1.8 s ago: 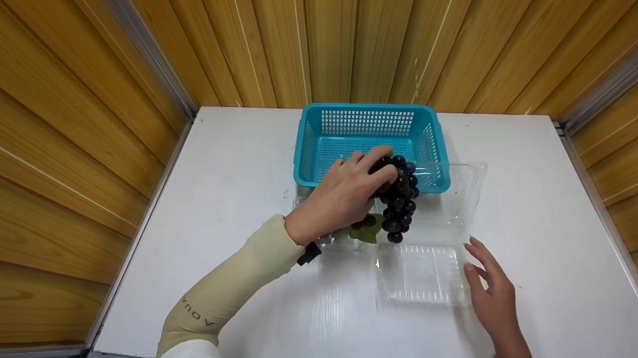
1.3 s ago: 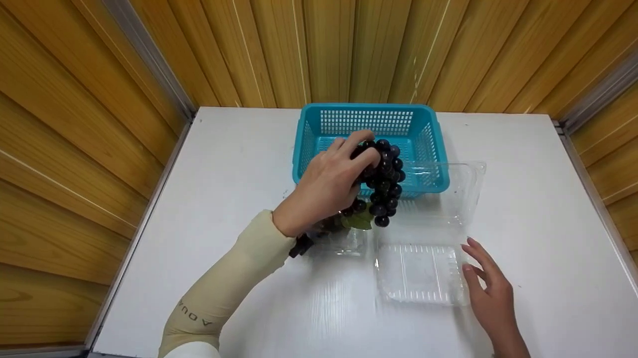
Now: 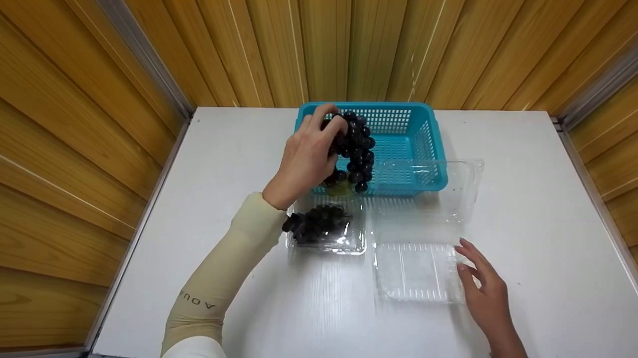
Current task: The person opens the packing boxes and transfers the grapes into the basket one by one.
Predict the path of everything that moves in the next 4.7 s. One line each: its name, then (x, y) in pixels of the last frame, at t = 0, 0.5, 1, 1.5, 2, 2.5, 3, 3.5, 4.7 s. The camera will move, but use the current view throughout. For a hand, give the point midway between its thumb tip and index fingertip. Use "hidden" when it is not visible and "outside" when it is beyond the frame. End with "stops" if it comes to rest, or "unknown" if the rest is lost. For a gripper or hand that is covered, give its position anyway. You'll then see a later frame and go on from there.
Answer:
left hand: (343, 141) (345, 133) (350, 131) (355, 134) (355, 138) (355, 143) (357, 145) (362, 147) (365, 161)
right hand: (462, 256) (452, 255) (444, 253) (434, 247) (423, 242) (411, 238) (403, 237) (397, 237) (383, 238)

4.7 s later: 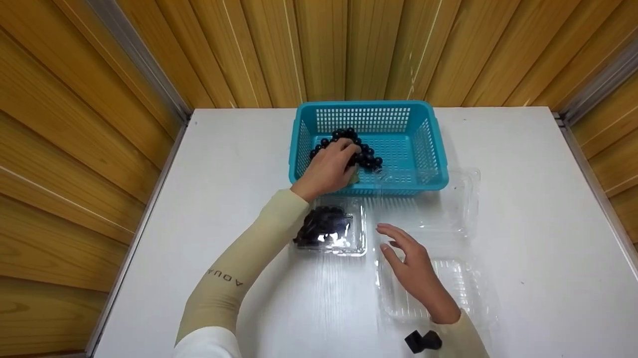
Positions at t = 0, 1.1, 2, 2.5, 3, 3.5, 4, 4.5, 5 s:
left hand: (365, 161) (357, 187) (353, 208) (355, 231) (349, 235) (347, 234) (347, 232) (346, 233) (349, 236)
right hand: (383, 239) (377, 238) (372, 239) (370, 240) (367, 242) unknown

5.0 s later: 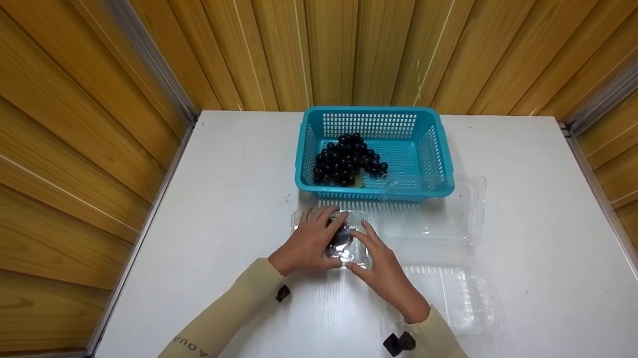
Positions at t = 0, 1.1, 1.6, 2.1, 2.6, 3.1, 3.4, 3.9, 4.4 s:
left hand: (354, 241) (354, 242) (354, 241) (355, 242) (355, 238) (355, 238) (356, 236) (355, 233) (354, 228)
right hand: (354, 251) (351, 252) (351, 251) (350, 252) (352, 252) (355, 251) (359, 249) (366, 244) (373, 240)

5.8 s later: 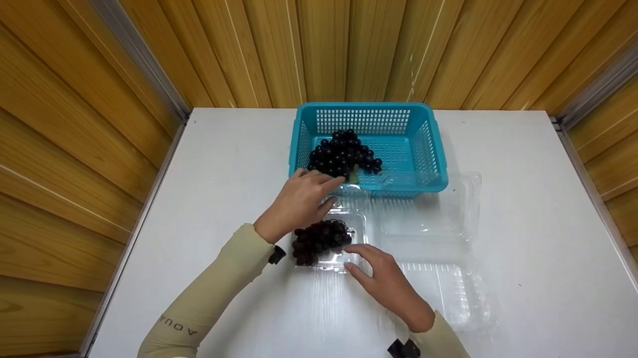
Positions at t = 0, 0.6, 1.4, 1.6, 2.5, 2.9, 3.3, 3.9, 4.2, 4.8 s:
left hand: (346, 193) (346, 186) (347, 185) (347, 185) (347, 191) (347, 195) (346, 201) (341, 215) (340, 225) (337, 242)

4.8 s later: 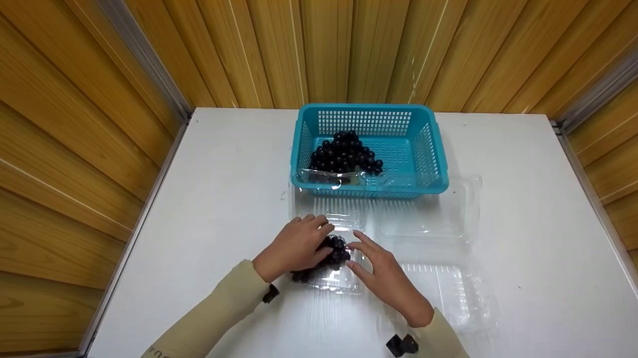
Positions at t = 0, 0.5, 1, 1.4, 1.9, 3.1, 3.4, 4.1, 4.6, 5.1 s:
dark purple grape bunch: (326, 257) (326, 257) (326, 257) (329, 255) (330, 256) (330, 257) (330, 254) (333, 245) (337, 240) (341, 232)
left hand: (338, 243) (339, 254) (338, 258) (340, 260) (341, 261) (347, 260) (346, 259) (345, 246) (345, 239) (344, 229)
right hand: (352, 257) (351, 257) (351, 258) (351, 258) (352, 259) (352, 258) (353, 257) (360, 248) (362, 245) (368, 244)

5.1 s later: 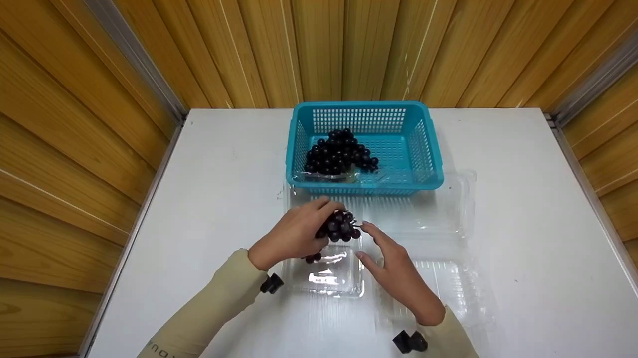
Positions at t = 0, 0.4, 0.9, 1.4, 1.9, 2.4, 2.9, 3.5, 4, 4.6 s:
dark purple grape bunch: (331, 231) (331, 226) (334, 219) (335, 205) (338, 196) (338, 187) (340, 178) (345, 164) (353, 154) (362, 142)
left hand: (340, 227) (342, 222) (345, 215) (347, 200) (349, 192) (351, 183) (353, 174) (361, 160) (367, 150) (375, 137)

